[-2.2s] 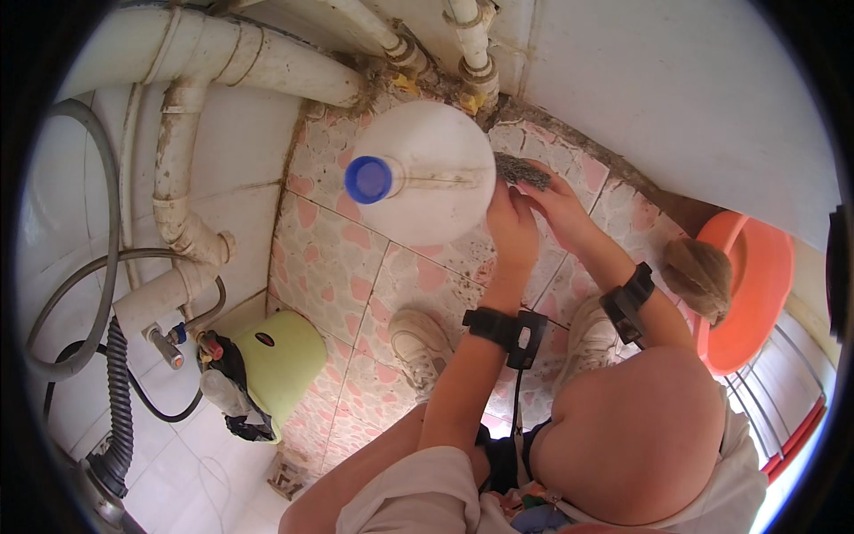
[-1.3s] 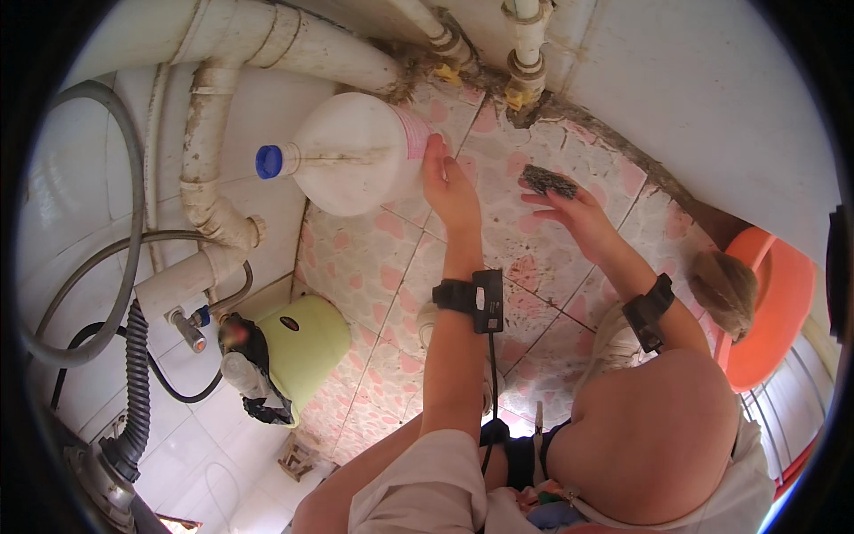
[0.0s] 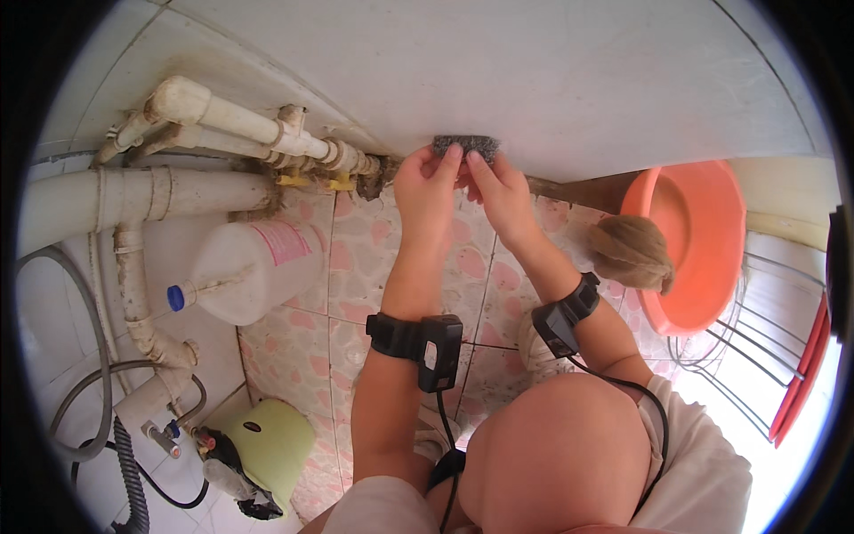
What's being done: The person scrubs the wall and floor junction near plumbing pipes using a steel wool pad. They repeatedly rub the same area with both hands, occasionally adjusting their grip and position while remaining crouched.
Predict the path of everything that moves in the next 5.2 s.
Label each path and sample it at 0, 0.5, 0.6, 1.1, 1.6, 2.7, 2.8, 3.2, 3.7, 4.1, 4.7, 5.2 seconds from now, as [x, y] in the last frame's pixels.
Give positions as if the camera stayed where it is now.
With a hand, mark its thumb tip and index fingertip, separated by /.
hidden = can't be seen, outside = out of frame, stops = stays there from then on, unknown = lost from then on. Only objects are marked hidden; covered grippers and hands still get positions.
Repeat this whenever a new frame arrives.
steel wool pad: [466, 146] [495, 139] [483, 144] [480, 136] [486, 144] [553, 166] [559, 165] [571, 160] [582, 156] [554, 161] [578, 175] [582, 179]
left hand: [460, 142]/[457, 142] [475, 144]/[462, 149] [472, 144]/[458, 150] [461, 140]/[443, 151] [474, 143]/[460, 153] [550, 161]/[533, 172] [549, 161]/[533, 171] [564, 162]/[545, 172] [573, 160]/[556, 170] [546, 160]/[530, 171] [567, 176]/[557, 183] [581, 173]/[569, 180]
right hand: [471, 152]/[463, 165] [488, 145]/[478, 172] [485, 147]/[473, 174] [478, 144]/[465, 169] [491, 150]/[474, 171] [565, 166]/[549, 180] [565, 168]/[550, 183] [576, 165]/[557, 181] [588, 161]/[571, 184] [563, 164]/[553, 187] [582, 180]/[569, 192] [586, 182]/[574, 193]

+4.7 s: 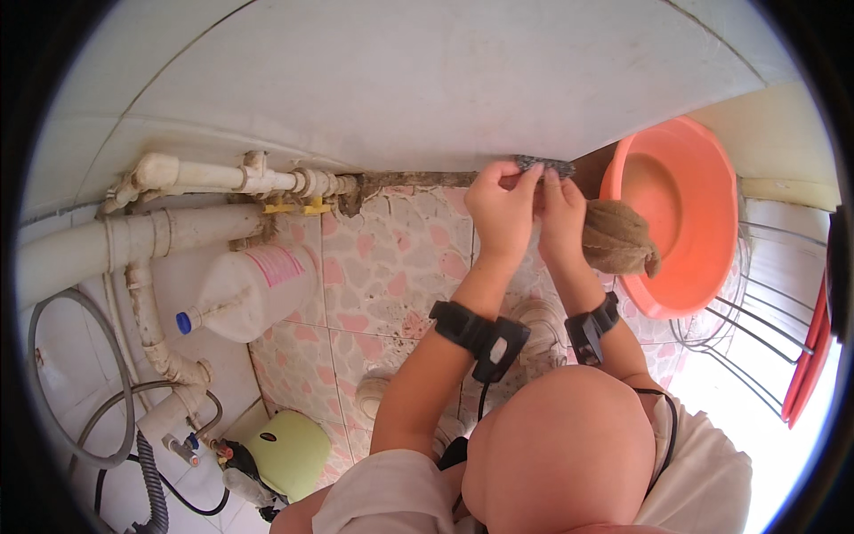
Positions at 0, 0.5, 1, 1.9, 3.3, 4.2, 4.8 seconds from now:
steel wool pad: [543, 166] [547, 169] [540, 166] [528, 179] [492, 179] [477, 176] [458, 165]
left hand: [530, 169]/[522, 177] [543, 164]/[533, 173] [531, 164]/[520, 172] [507, 198]/[497, 189] [471, 209]/[469, 201] [423, 206]/[427, 195] [416, 187]/[420, 181]
right hand: [549, 170]/[537, 184] [553, 172]/[543, 184] [547, 166]/[536, 181] [537, 177]/[531, 189] [493, 178]/[490, 184] [475, 177]/[468, 175] [460, 172]/[449, 175]

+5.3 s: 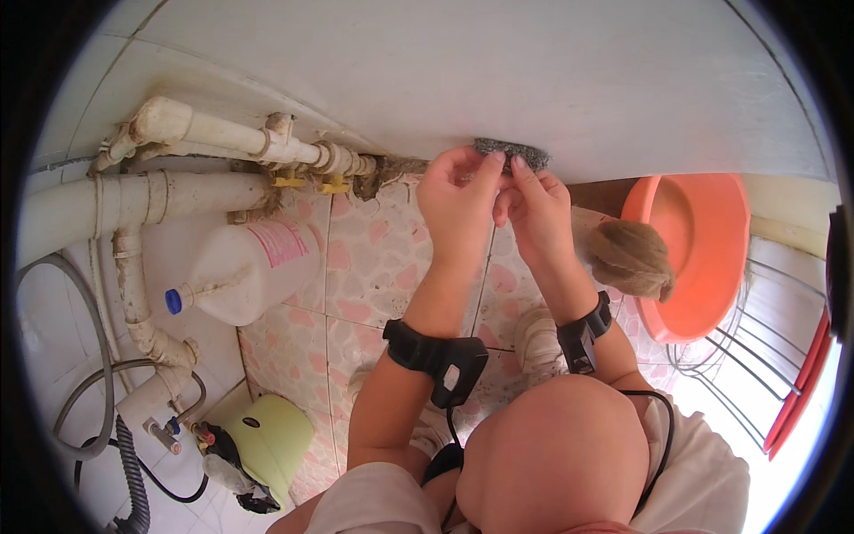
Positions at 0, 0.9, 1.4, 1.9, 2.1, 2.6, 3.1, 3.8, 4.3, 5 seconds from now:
steel wool pad: [511, 152] [462, 139] [504, 147] [494, 174] [489, 185] [478, 214] outside [351, 61] outside [289, 42]
left hand: [487, 159]/[482, 163] [453, 148]/[444, 164] [510, 167]/[521, 175] [514, 158]/[525, 162] [535, 176]/[544, 177] [477, 208]/[477, 188] [390, 110]/[390, 81] [354, 196]/[358, 165] [371, 199]/[370, 179] [364, 209]/[352, 174]
right hand: [515, 164]/[500, 173] [473, 156]/[458, 173] [500, 161]/[517, 159] [537, 156]/[545, 148] [528, 160]/[533, 155] [489, 240]/[473, 209] [474, 9]/[372, 13] [448, 102]/[369, 69] [364, 2]/[284, 0] [373, 29]/[273, 33]

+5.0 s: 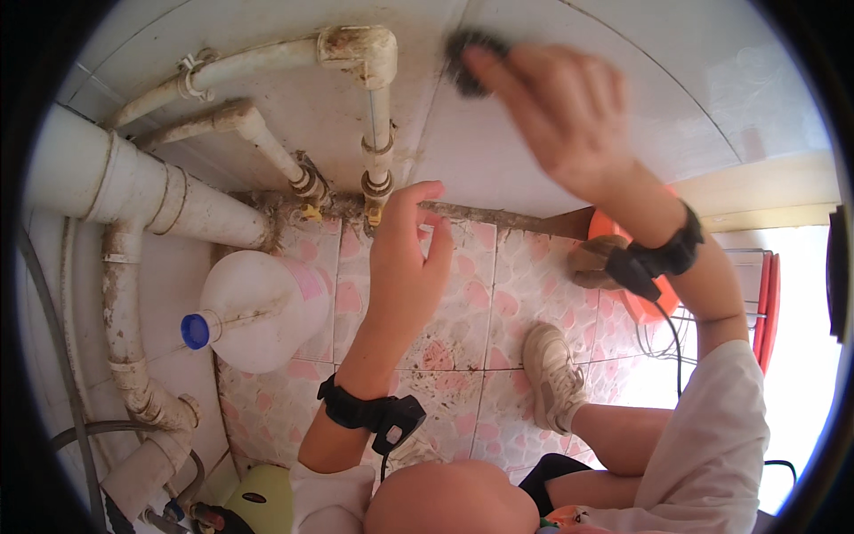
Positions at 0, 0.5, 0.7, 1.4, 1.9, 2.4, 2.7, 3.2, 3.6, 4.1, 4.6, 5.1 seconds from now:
steel wool pad: [475, 61] [571, 20] [642, 16] [558, 76] [505, 122] [491, 116] [557, 68] [559, 77] [553, 61] [539, 66] [489, 86] [460, 76]
left hand: [444, 225]/[439, 192] [440, 228]/[434, 196] [448, 228]/[442, 196] [441, 201]/[442, 175] [511, 143]/[507, 147] [496, 117]/[463, 99] [549, 88]/[535, 63] [539, 99]/[540, 91] [532, 81]/[539, 85] [512, 81]/[521, 94] [482, 99]/[486, 103] [430, 72]/[442, 84]
right hand: [534, 81]/[490, 50] [621, 53]/[598, 23] [666, 45]/[647, 17] [595, 50]/[591, 26] [524, 167]/[528, 141] [503, 158]/[497, 158] [552, 100]/[510, 174] [550, 106]/[519, 174] [546, 102]/[515, 154] [529, 104]/[498, 156] [483, 111]/[469, 170] [457, 96]/[444, 160]

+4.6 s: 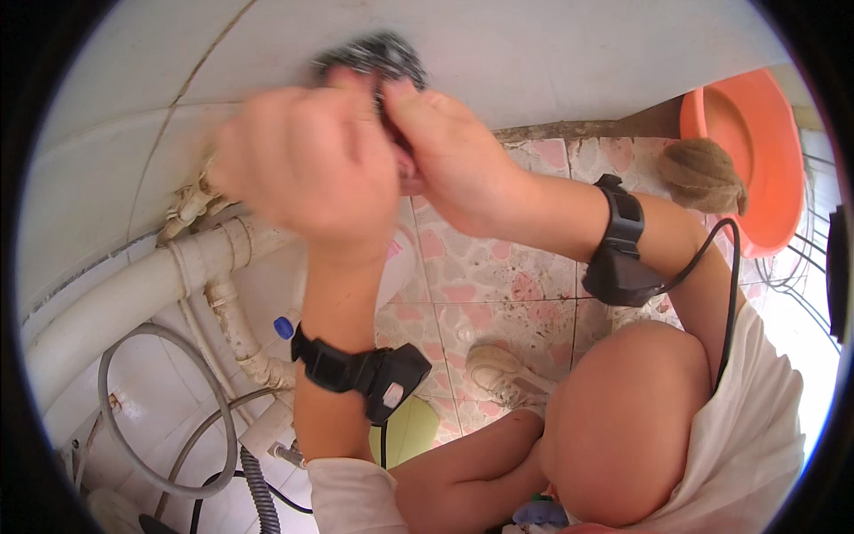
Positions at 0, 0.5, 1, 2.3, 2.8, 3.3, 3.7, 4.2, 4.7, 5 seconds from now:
steel wool pad: [375, 63] [336, 80] [322, 79] [462, 60] [489, 71] [514, 82] [524, 71] [546, 85] [519, 103] [454, 71]
left hand: [369, 88]/[369, 95] [304, 105]/[309, 120] [298, 107]/[298, 121] [445, 89]/[450, 89] [469, 88]/[472, 104] [502, 94]/[510, 93] [510, 90]/[516, 93] [546, 92]/[554, 87] [520, 103]/[529, 99] [444, 89]/[455, 96]
right hand: [403, 79]/[408, 160] [353, 96]/[373, 167] [341, 96]/[338, 161] [485, 82]/[469, 134] [499, 91]/[480, 137] [508, 95]/[474, 113] [515, 95]/[487, 115] [544, 92]/[508, 106] [522, 100]/[494, 119] [470, 88]/[445, 118]

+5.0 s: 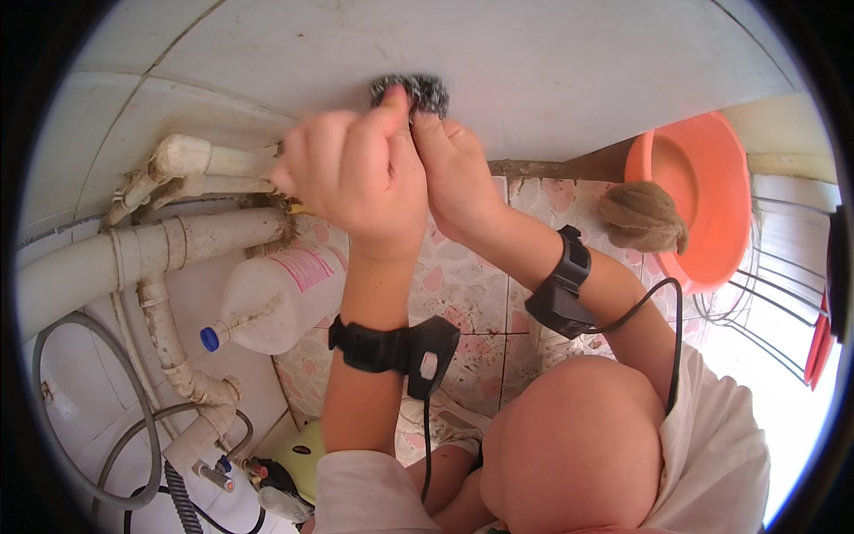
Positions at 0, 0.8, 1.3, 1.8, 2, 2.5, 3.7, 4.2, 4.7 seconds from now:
steel wool pad: [411, 95] [367, 106] [356, 118] [364, 129] [362, 133] [366, 138] [370, 132] [366, 143] [355, 133]
left hand: [398, 111]/[407, 119] [355, 126]/[355, 133] [347, 141]/[350, 138] [351, 140]/[354, 135] [353, 152]/[348, 132] [412, 185]/[373, 132] [453, 199]/[375, 133] [450, 201]/[370, 137] [439, 185]/[361, 131]
right hand: [423, 115]/[393, 142] [390, 122]/[367, 159] [373, 130]/[342, 157] [375, 135]/[352, 160] [373, 131]/[350, 163] [367, 144]/[346, 162] [370, 139]/[344, 139] [358, 143]/[338, 152] [351, 149]/[325, 141]

